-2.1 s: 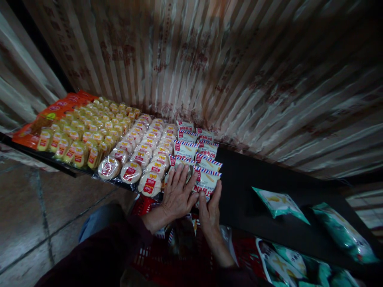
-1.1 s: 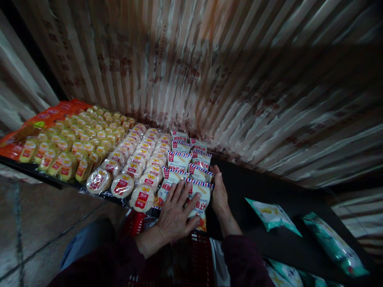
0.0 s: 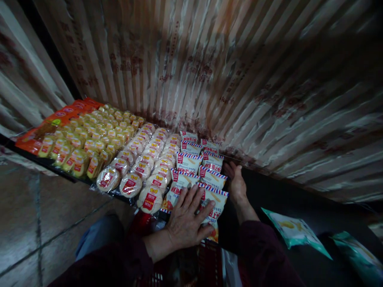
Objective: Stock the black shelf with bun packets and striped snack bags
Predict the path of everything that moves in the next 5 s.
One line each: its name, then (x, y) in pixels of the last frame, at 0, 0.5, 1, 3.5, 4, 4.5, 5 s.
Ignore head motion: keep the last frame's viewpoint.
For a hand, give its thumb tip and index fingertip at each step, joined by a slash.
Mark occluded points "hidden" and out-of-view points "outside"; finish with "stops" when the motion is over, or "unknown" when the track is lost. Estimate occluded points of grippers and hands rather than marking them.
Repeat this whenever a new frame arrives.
round bun packet in clear wrapper with red label: hidden hidden hidden (168, 248) (166, 249) (163, 257) (170, 259)
left hand: (210, 228)/(214, 202) (171, 219)/(176, 200) (162, 206)/(164, 189) unknown
right hand: (241, 165)/(230, 162) (236, 215)/(239, 193) (226, 211)/(227, 194) (173, 249)/(167, 242) (173, 249)/(165, 238) (175, 243)/(170, 240) (170, 281)/(164, 245)

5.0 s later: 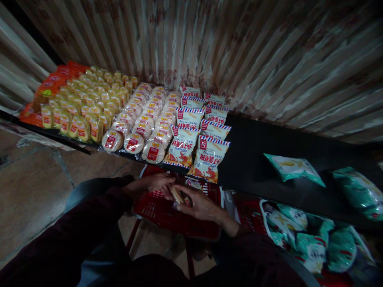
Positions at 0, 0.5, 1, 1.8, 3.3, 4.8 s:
round bun packet in clear wrapper with red label: (178, 195) (183, 196) (184, 198) (180, 197) (186, 187) (176, 177)
left hand: (179, 180)/(177, 190) (180, 184)/(179, 198) (177, 189)/(180, 194) (176, 194)/(175, 187) (175, 189)/(184, 183) (176, 185)/(173, 177)
right hand: (178, 207)/(172, 187) (188, 192)/(178, 187) (188, 187)/(179, 185) (187, 180)/(179, 190) (210, 199)/(185, 177) (186, 179)/(180, 176)

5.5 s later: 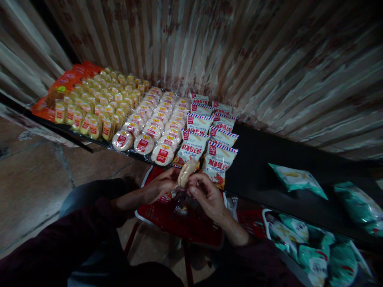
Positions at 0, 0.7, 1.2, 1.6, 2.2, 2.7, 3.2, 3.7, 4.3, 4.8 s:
round bun packet in clear wrapper with red label: (187, 173) (188, 173) (190, 177) (180, 170) (168, 163) (161, 159) (162, 157) stops
left hand: (180, 188)/(183, 178) (180, 180)/(184, 176) (181, 189)/(182, 176) (169, 173)/(168, 171) (159, 168)/(157, 164) (152, 165)/(150, 161) (154, 165)/(152, 161) (158, 167)/(155, 163) (158, 167)/(157, 163) (159, 165)/(160, 160)
right hand: (192, 187)/(190, 182) (191, 189)/(189, 183) (190, 189)/(184, 186) (181, 179)/(181, 180) (174, 172)/(177, 162) (166, 170)/(170, 156) (168, 169)/(172, 153) (169, 168)/(173, 153) (171, 167)/(172, 155) (173, 167)/(174, 155)

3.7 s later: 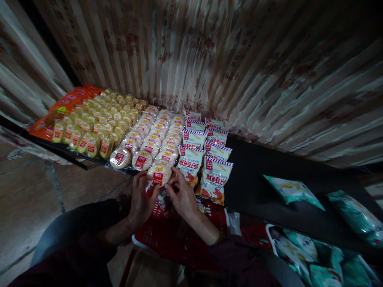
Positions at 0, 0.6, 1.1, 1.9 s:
left hand: (155, 184)/(152, 180) (156, 184)/(155, 180) (156, 182)/(157, 177) (160, 183)/(163, 178)

